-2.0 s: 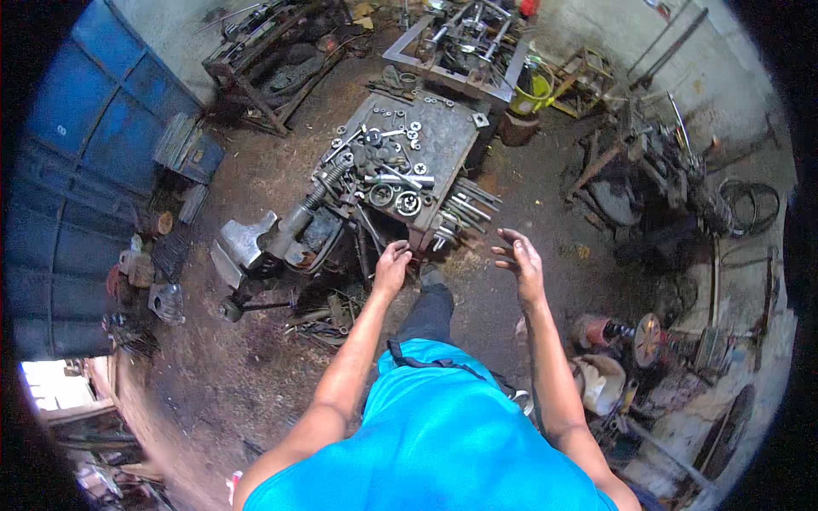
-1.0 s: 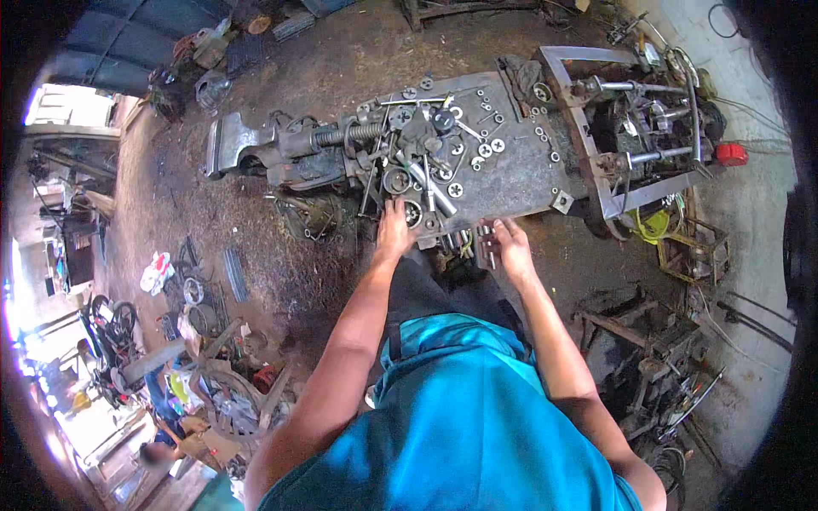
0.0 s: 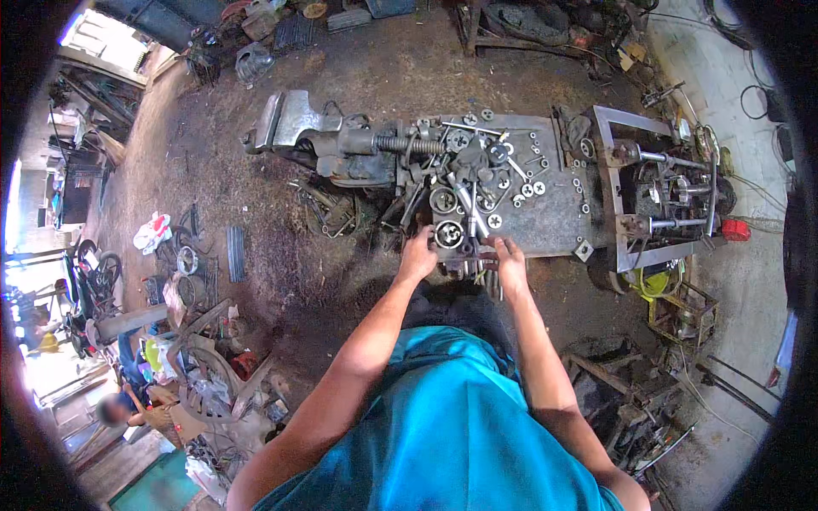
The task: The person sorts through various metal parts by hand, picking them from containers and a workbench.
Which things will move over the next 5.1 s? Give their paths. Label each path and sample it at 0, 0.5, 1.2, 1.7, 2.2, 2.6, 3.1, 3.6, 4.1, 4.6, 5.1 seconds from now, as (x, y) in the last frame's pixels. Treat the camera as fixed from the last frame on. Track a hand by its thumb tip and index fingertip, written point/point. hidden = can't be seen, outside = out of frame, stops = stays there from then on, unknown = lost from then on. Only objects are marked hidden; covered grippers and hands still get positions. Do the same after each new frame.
round silver threading die: (449, 234) (449, 234) (445, 233) (448, 233) (450, 232) (464, 245) (486, 252) (492, 255) (489, 259) (488, 256) (476, 256)
left hand: (435, 244)/(432, 228) (440, 239)/(440, 228) (442, 234)/(437, 234) (446, 235)/(441, 234) (446, 232)/(441, 233) (465, 250)/(464, 248) (434, 244)/(435, 238) (431, 240)/(432, 237) (437, 247)/(432, 240) (440, 242)/(437, 239) (444, 242)/(426, 234)
right hand: (498, 239)/(487, 239) (488, 257)/(481, 259) (485, 249)/(480, 248) (495, 252)/(491, 255) (484, 252)/(481, 251) (473, 253)/(467, 236) (486, 259)/(486, 248) (489, 261)/(489, 253) (486, 266)/(487, 258) (485, 262)/(484, 253) (475, 262)/(472, 254)

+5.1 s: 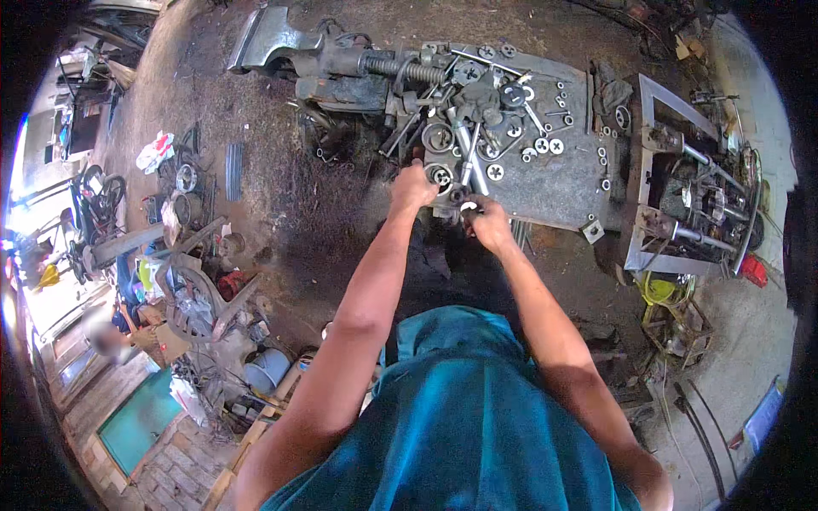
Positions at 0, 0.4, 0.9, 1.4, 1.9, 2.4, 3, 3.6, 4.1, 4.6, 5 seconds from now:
round silver threading die: (469, 207) (439, 178) stops
left hand: (435, 185)/(417, 173) (418, 173)/(414, 167) (422, 189)/(418, 176) (414, 180)/(406, 181) (426, 207)/(421, 204) (420, 202)/(418, 199) (421, 188)/(413, 176) (423, 194)/(420, 173) (415, 187)/(417, 171) (412, 186)/(406, 173) (423, 174)/(418, 173)
right hand: (465, 214)/(464, 204) (445, 191)/(436, 173) (441, 197)/(436, 190) (444, 196)/(437, 191) (467, 212)/(459, 196) (455, 216)/(454, 196) (453, 200)/(448, 181) (497, 191)/(496, 166) (440, 200)/(429, 174) (458, 196)/(459, 189) (471, 188)/(471, 179)

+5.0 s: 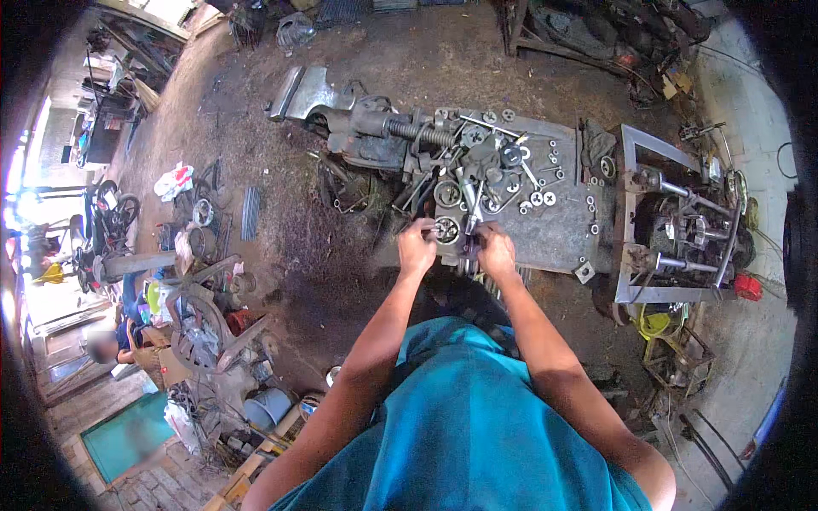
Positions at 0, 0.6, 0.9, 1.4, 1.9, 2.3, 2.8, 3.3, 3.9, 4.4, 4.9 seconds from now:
left hand: (436, 224)/(432, 223) (497, 200)/(500, 193) (506, 179)/(513, 168) (497, 191)/(494, 184) (437, 200)/(436, 195) (368, 258)/(367, 245) (305, 372)/(302, 355) (319, 419)/(310, 410) (333, 428)/(323, 421) (344, 436)/(335, 431) (350, 437)/(345, 437)
right hand: (477, 237)/(477, 229) (501, 206)/(473, 210) (523, 198)/(505, 186) (528, 189)/(511, 171) (466, 189)/(445, 176) (406, 230)/(397, 217) (338, 310)/(334, 298) (298, 382)/(298, 369) (303, 405)/(304, 395) (314, 425)/(317, 412) (323, 434)/(325, 423)

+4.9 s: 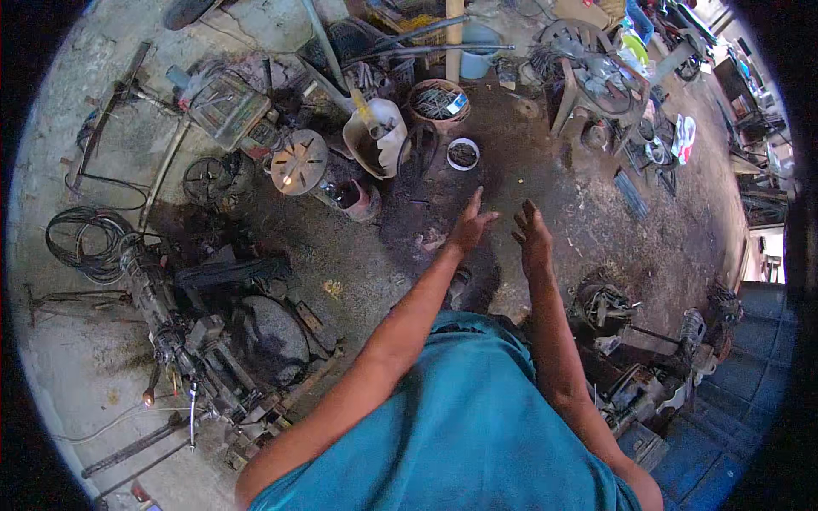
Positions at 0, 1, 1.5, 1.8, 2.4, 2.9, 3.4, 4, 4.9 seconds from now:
left hand: (494, 214)/(480, 189) (496, 209)/(482, 185) (519, 212)/(511, 189) (538, 219)/(531, 196) unknown
right hand: (538, 211)/(528, 202) (536, 209)/(530, 202) (561, 222)/(551, 212) (581, 236)/(571, 225) (610, 294)/(606, 280) (607, 373)/(610, 357) (581, 445)/(586, 430) (548, 480)/(552, 468) (572, 470)/(571, 461)

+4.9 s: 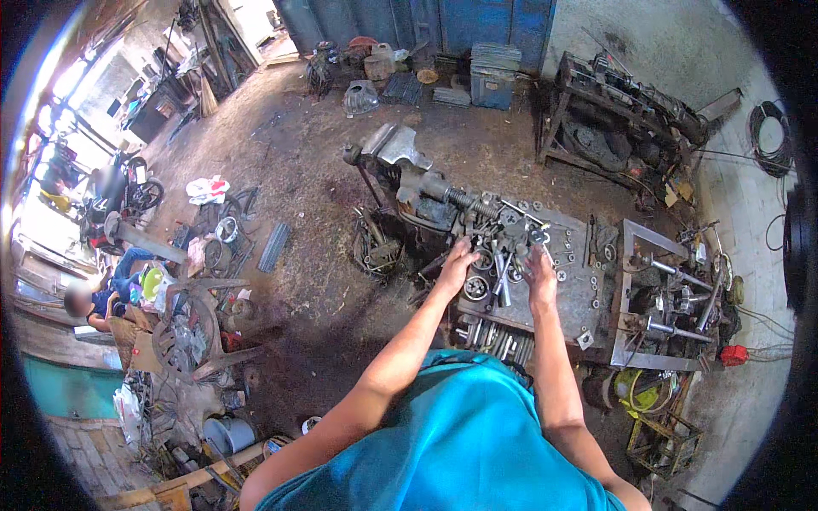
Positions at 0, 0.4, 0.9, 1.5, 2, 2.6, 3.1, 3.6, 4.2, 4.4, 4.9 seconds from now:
left hand: (474, 252)/(467, 234) (466, 250)/(462, 234) (466, 258)/(463, 242) (480, 273)/(477, 259) (513, 299)/(508, 277) (573, 299)/(570, 287) (580, 306)/(576, 290) (550, 306)/(545, 287) (529, 303)/(524, 288) (519, 302)/(514, 286) (493, 308)/(486, 293)
right hand: (544, 253)/(536, 244) (533, 253)/(524, 247) (536, 262)/(527, 252) (560, 300)/(546, 290) (585, 313)/(573, 305) (610, 331)/(600, 320) (616, 323)/(607, 311) (594, 313)/(582, 303) (574, 304)/(561, 296) (571, 302)/(557, 295) (555, 295)/(542, 288)

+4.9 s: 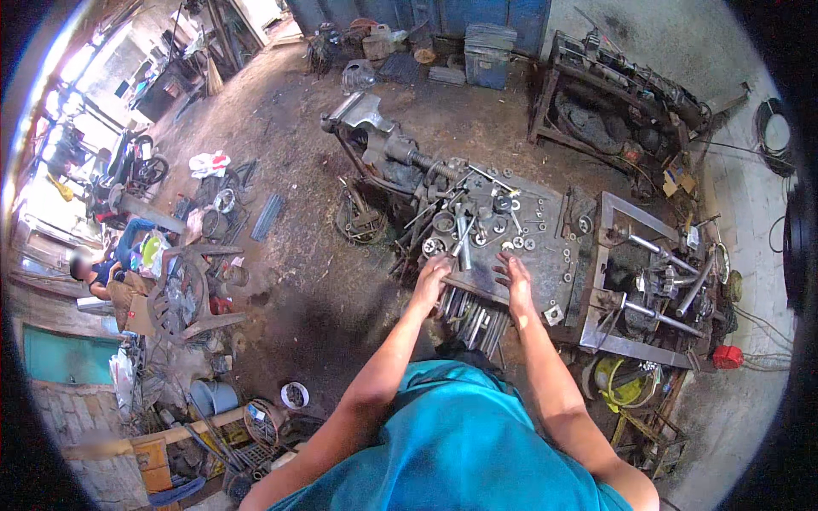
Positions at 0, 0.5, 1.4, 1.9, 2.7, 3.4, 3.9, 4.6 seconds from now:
left hand: (445, 267)/(443, 254) (442, 267)/(435, 256) (435, 265)/(437, 245) (436, 259)/(437, 241) (431, 259)/(430, 242) (423, 251)/(418, 249) (424, 241)/(420, 241) (435, 247)/(435, 238)
right hand: (512, 258)/(502, 252) (493, 254)/(484, 254) (457, 251)/(455, 258) (454, 245)/(454, 249) (454, 251)/(452, 244) (447, 241)/(453, 231) (441, 232)/(444, 231) (457, 243)/(453, 233)

